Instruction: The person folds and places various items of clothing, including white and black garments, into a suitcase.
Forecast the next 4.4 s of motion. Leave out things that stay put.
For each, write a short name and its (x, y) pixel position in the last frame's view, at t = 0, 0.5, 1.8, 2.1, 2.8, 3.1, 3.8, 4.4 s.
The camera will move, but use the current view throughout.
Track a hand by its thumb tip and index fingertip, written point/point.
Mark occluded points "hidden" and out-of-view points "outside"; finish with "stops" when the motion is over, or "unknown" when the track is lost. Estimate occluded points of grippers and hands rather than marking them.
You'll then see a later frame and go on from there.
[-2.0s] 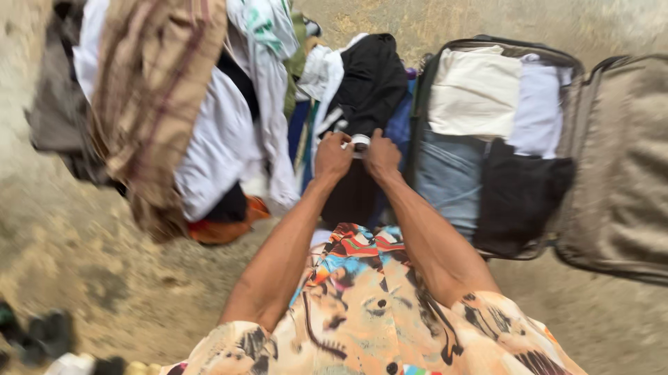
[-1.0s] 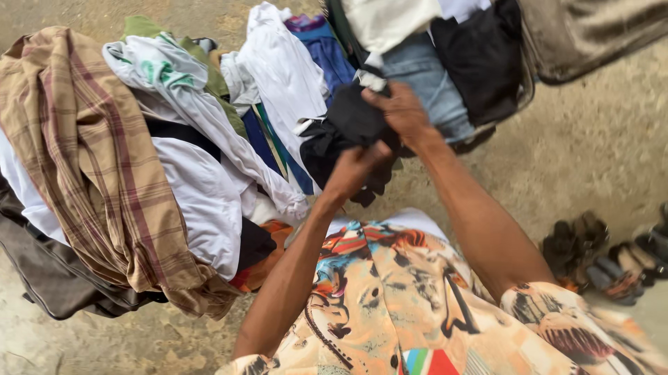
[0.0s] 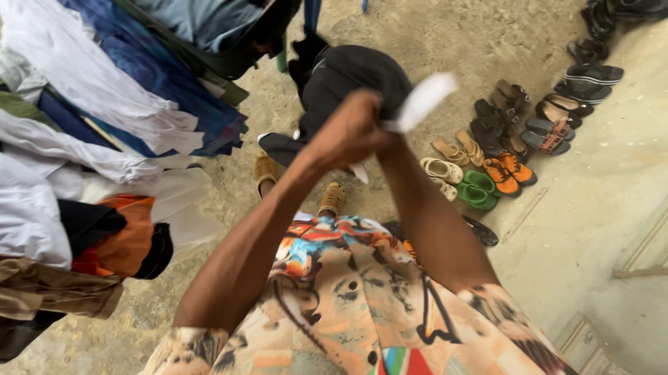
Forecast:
black polo shirt with white collar: (344, 89) (382, 95) (362, 81) (424, 70) (367, 72) (359, 50) (358, 68) (389, 73)
left hand: (392, 136)/(382, 128) (371, 111)/(381, 78) (320, 106)/(288, 88) (302, 118)/(309, 114) (385, 36)/(396, 51) (372, 22)/(378, 24) (306, 32)/(311, 29) (338, 11)/outside
right hand: (354, 98)/(347, 84) (381, 59)/(371, 44) (442, 58)/(425, 46) (504, 57)/(488, 45) (420, 58)/(412, 52) (395, 45)/(374, 36) (434, 35)/(436, 52) (481, 45)/(505, 14)

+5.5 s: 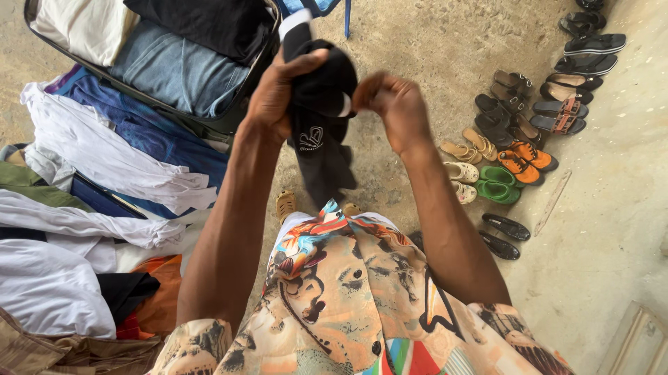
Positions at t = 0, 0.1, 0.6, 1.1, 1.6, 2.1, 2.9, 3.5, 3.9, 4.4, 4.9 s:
black polo shirt with white collar: (322, 115) (322, 106) (311, 80) (372, 85) (352, 127) (332, 126) (370, 104) (341, 105) (333, 114) (363, 83) (349, 100)
left hand: (318, 53)/(316, 41) (334, 56)/(327, 32) (258, 46)/(267, 39) (295, 89)/(298, 95) (374, 88)/(373, 89) (339, 110)/(314, 47) (359, 76)/(358, 69) (360, 36)/(374, 53) (339, 67)/(326, 83) (277, 53)/(288, 54) (357, 28)/outside
right hand: (357, 102)/(346, 100) (360, 85)/(348, 80) (365, 35)/(354, 37) unknown

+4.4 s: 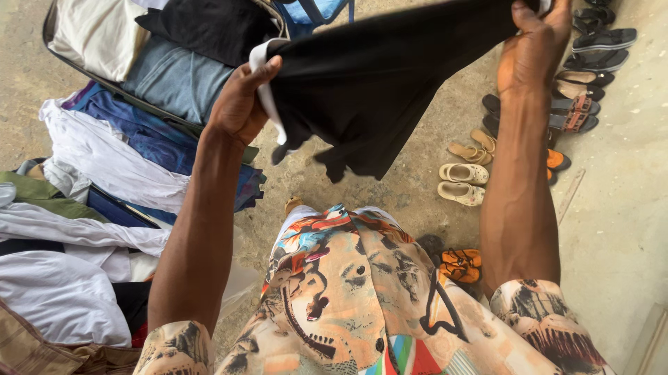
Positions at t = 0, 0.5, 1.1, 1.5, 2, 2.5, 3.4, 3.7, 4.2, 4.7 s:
black polo shirt with white collar: (365, 89) (351, 107) (344, 70) (308, 60) (294, 33) (264, 44) (248, 68) (241, 61) (219, 48) (212, 49)
left hand: (279, 62)/(290, 63) (356, 36)/(351, 4) (271, 34)/outside (213, 19)/outside (263, 23)/(245, 17) (153, 33)/(133, 38) (214, 42)/(204, 41) (211, 39)/(208, 41) (182, 30)/(177, 32) (166, 27)/(166, 30)
right hand: (504, 12)/outside (357, 73)/(384, 44) (401, 54)/(408, 51) outside outside outside (236, 21)/(250, 17) outside (181, 4)/outside (174, 19)/(178, 12)

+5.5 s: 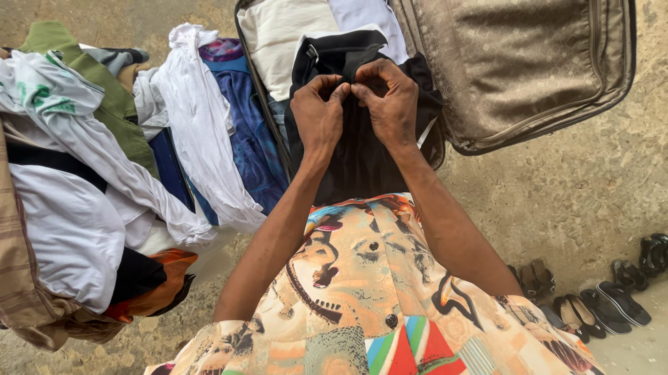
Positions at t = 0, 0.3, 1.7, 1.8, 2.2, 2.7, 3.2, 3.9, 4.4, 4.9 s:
black polo shirt with white collar: (357, 130) (358, 131) (354, 131) (352, 132) (352, 133) (353, 134) (364, 135) (360, 134) (359, 144) (360, 143)
left hand: (347, 83)/(341, 78) (344, 87)/(339, 79) (335, 91)/(332, 88) (335, 90)/(333, 88) (336, 91)/(335, 84) (338, 92)/(333, 80) (368, 105)/(353, 91) (350, 88)/(342, 85) (347, 92)/(338, 92) (346, 94)/(336, 88)
right hand: (352, 85)/(357, 78) (349, 87)/(353, 81) (342, 91)/(346, 82) (343, 90)/(346, 83) (341, 93)/(348, 89) (344, 94)/(349, 92) (366, 74)/(365, 87) (365, 71)/(378, 63) (354, 89)/(359, 79) (353, 90)/(355, 84)

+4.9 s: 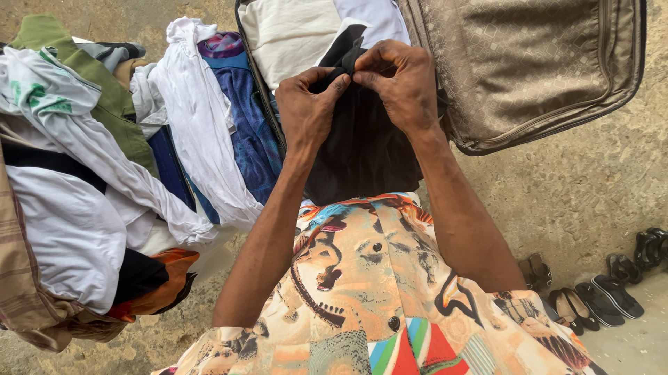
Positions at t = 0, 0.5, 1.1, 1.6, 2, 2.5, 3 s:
black polo shirt with white collar: (360, 130) (358, 129) (353, 126) (365, 122) (372, 122) (363, 124) (360, 127)
left hand: (346, 76)/(335, 69) (343, 73)/(334, 70) (338, 68)/(341, 72) (367, 88)/(360, 81) (358, 114)/(350, 100) (350, 69)/(345, 68) (346, 69)/(346, 70)
right hand: (354, 72)/(357, 65) (349, 73)/(353, 65) (344, 73)/(351, 69) (374, 59)/(368, 74) (397, 54)/(401, 59) (366, 61)/(382, 57) (354, 71)/(362, 65)

